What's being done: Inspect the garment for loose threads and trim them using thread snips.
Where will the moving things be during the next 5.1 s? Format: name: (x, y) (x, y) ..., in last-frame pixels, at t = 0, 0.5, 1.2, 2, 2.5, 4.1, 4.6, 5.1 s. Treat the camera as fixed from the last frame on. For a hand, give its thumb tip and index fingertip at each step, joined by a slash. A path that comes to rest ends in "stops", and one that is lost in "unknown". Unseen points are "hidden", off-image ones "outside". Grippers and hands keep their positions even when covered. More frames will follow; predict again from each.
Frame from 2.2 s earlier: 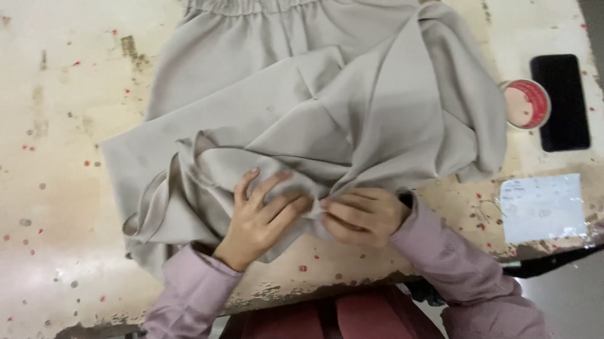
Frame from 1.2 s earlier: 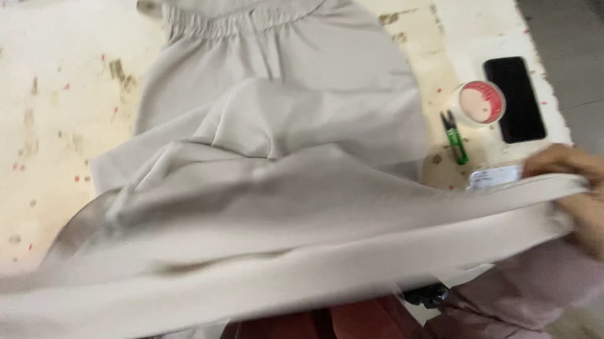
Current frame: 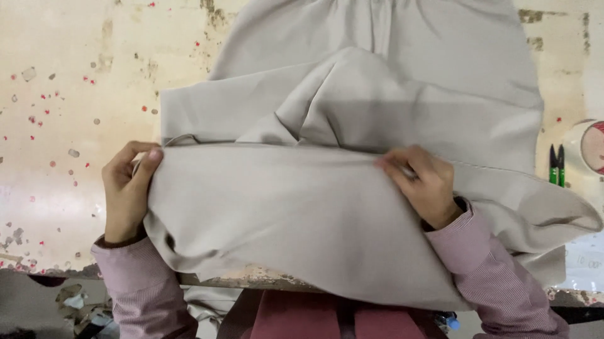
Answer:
light grey trousers with elastic waistband: (344, 151) (345, 151) (354, 152) (372, 156) (383, 157) (375, 139) (377, 150) (367, 160)
left hand: (159, 153)/(163, 156) (164, 152)/(166, 154) (162, 172)/(162, 149) (322, 223)/(312, 214) (280, 200)/(275, 197) (256, 185)/(257, 189) (262, 257)/(259, 263) (208, 113)/(178, 99)
right hand: (377, 167)/(385, 162) (371, 158)/(379, 155) (395, 197)/(397, 190) (474, 242)/(481, 229) (575, 230)/(573, 215) unknown

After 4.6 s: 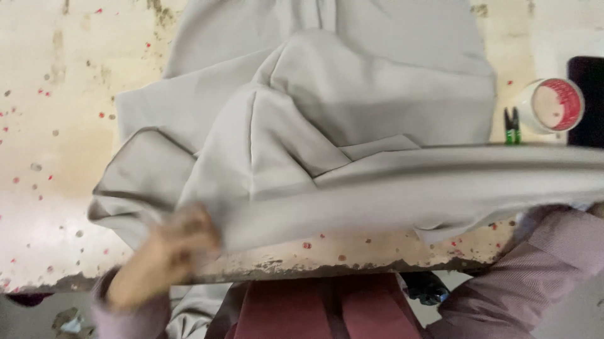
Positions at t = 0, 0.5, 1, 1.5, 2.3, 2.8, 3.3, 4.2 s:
light grey trousers with elastic waistband: (316, 132) (315, 145) (305, 130) (310, 151) (287, 96) (288, 149) (292, 144) (283, 151)
left hand: (209, 248)/(206, 253) (150, 115)/(119, 104) outside (38, 207)/(50, 203) (46, 88)/(37, 78) (186, 159)/(198, 153) (229, 212)/(222, 204) (197, 186)/(207, 199)

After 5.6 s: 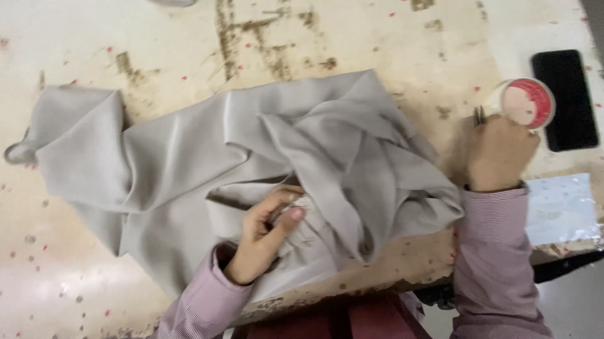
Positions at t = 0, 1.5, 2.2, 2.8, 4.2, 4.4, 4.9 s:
light grey trousers with elastic waistband: (264, 174) (240, 172) stops
green thread snips: (479, 121) (308, 213) (314, 207) (348, 206) (317, 207) (318, 202) (313, 202)
left hand: (297, 212)/(300, 204) (290, 207)/(290, 199) (293, 209)/(291, 203) (297, 209)/(294, 201) (291, 201)/(291, 195) stops
right hand: (474, 121)/(488, 132) (306, 221)/(317, 205) (306, 209)/(320, 201) (312, 217)/(325, 181) (311, 213)/(322, 194) (310, 203)/(316, 194) (308, 202)/(313, 193)

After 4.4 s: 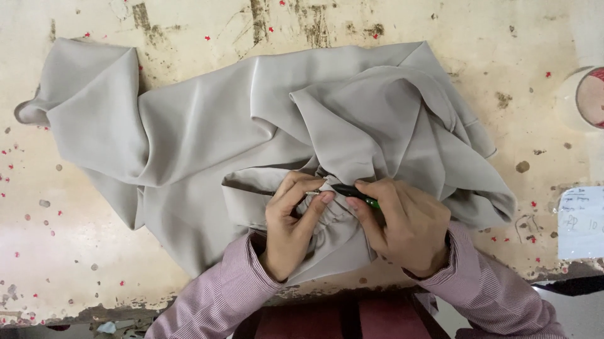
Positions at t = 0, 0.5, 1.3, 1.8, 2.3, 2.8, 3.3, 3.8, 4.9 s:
light grey trousers with elastic waistband: (276, 153) (275, 153) (272, 200) (283, 231) (309, 198) (322, 273) (321, 28) (328, 100) (314, 138)
green thread snips: (361, 197) (355, 197) (557, 129) stops
left hand: (329, 190)/(331, 183) (332, 193)/(334, 184) (357, 260)/(355, 247) outside/(216, 300) (213, 258)/(168, 165) (216, 279)/(242, 263) (170, 205)/(168, 194) (238, 281)/(239, 282) (200, 163)/(166, 128)
right hand: (351, 197)/(359, 187) (350, 196)/(357, 186) (361, 296)/(316, 218) (438, 274)/(440, 239) (454, 204)/(450, 181) (454, 241)/(450, 228) (548, 153)/(579, 167) (454, 247)/(455, 232) (430, 128)/(441, 86)

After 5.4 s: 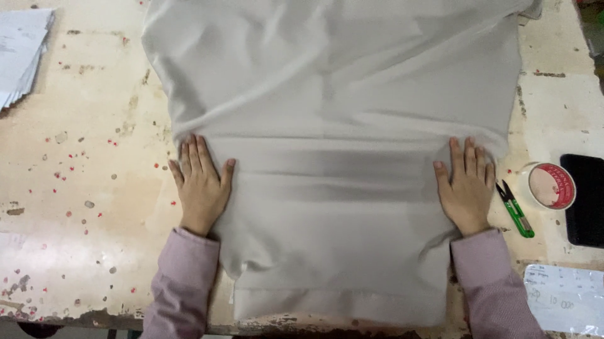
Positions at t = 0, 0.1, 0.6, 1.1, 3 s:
light grey trousers with elastic waistband: (335, 151) (337, 152) (348, 181) (340, 173) (320, 173)
left hand: (232, 162)/(199, 139) (234, 155)/(202, 132) (233, 254)/(231, 266) (268, 306)/(279, 296) (336, 311)/(337, 302)
right hand: (439, 165)/(455, 140) (438, 159)/(453, 134) (462, 262)/(449, 259) (423, 298)/(400, 304) (356, 310)/(358, 316)

